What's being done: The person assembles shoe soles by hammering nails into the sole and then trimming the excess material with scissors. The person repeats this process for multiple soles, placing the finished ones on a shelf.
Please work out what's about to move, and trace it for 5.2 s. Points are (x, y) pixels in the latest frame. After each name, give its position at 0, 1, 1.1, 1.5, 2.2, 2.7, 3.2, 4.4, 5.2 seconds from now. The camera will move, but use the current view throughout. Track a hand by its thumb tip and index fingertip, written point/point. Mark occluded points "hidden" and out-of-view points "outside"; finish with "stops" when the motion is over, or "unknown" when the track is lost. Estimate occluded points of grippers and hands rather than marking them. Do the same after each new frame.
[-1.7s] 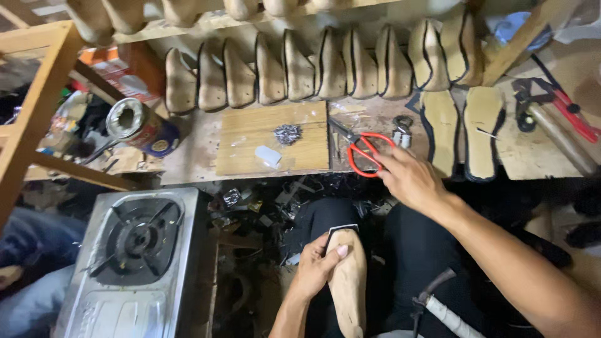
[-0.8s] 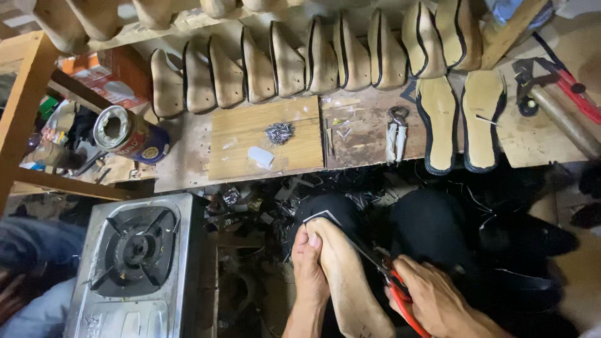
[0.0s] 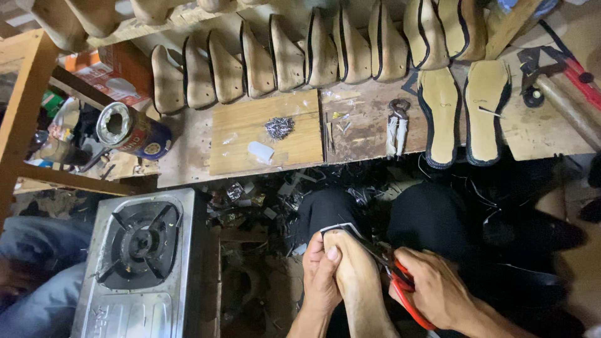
red-handled scissors: (394, 274) (426, 220) (417, 231) (398, 268) (399, 278) (399, 272) (476, 206) (418, 275) (355, 132)
wooden shoe last with black-edged sole: (359, 284) (322, 260) (308, 239) (280, 237) (281, 251) (290, 250) (391, 249) (338, 297) (338, 266)
left hand: (332, 249)/(336, 234) (368, 264)/(364, 239) (369, 264)/(366, 242) (337, 250)/(327, 228) (343, 275)/(336, 253) (350, 278)/(344, 256) (348, 285)/(336, 250) (363, 281)/(367, 266) (332, 237)/(332, 227)
right hand: (393, 280)/(403, 273) (401, 229)/(389, 227) (389, 238)/(377, 234) (388, 280)/(401, 267) (392, 285)/(404, 279) (391, 278)/(407, 275) (456, 214)/(430, 206) (421, 283)/(418, 264) (355, 143)/(372, 132)

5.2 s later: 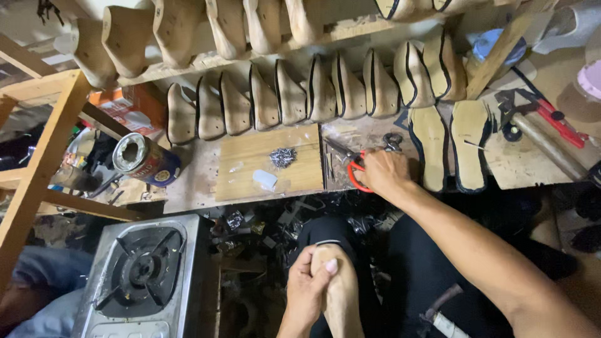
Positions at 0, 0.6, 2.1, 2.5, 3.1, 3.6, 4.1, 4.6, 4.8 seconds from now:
wooden shoe last with black-edged sole: (339, 291) (334, 219) (346, 6) stops
bare wooden shoe last: (305, 20) (305, 20) (305, 20) (308, 14) (298, 172) (373, 243) (374, 243) (372, 245) (388, 238)
tan insole with black edging: (470, 145) (470, 145) (470, 145) (470, 145) (470, 145) (470, 145) (469, 138) (437, 232) (408, 252)
left hand: (333, 262)/(332, 253) (268, 215)/(276, 193) (374, 288)/(385, 271) unknown
right hand: (353, 172)/(370, 162) (373, 261)/(365, 237) (321, 21)/(328, 5) outside (355, 201)/(351, 175) (452, 211)/(446, 172) (482, 166)/(477, 154) (399, 257)/(392, 246) (371, 276)/(368, 259)

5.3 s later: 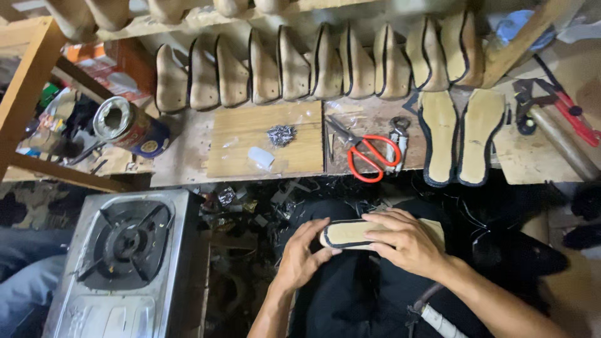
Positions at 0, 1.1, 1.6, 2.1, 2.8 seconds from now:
bare wooden shoe last: (362, 235) (356, 247) (369, 247) (362, 246) (365, 244)
tan insole with black edging: (380, 235) (367, 236) (379, 239) (374, 233) (369, 231)
left hand: (335, 254)/(326, 220) (337, 238)/(334, 228) (323, 245)/(323, 232) (333, 237)/(329, 227) (342, 234)/(337, 224)
right hand: (374, 250)/(369, 235) (385, 251)/(385, 229) (420, 243)/(418, 227) (386, 260)/(384, 232) (390, 253)/(388, 229)

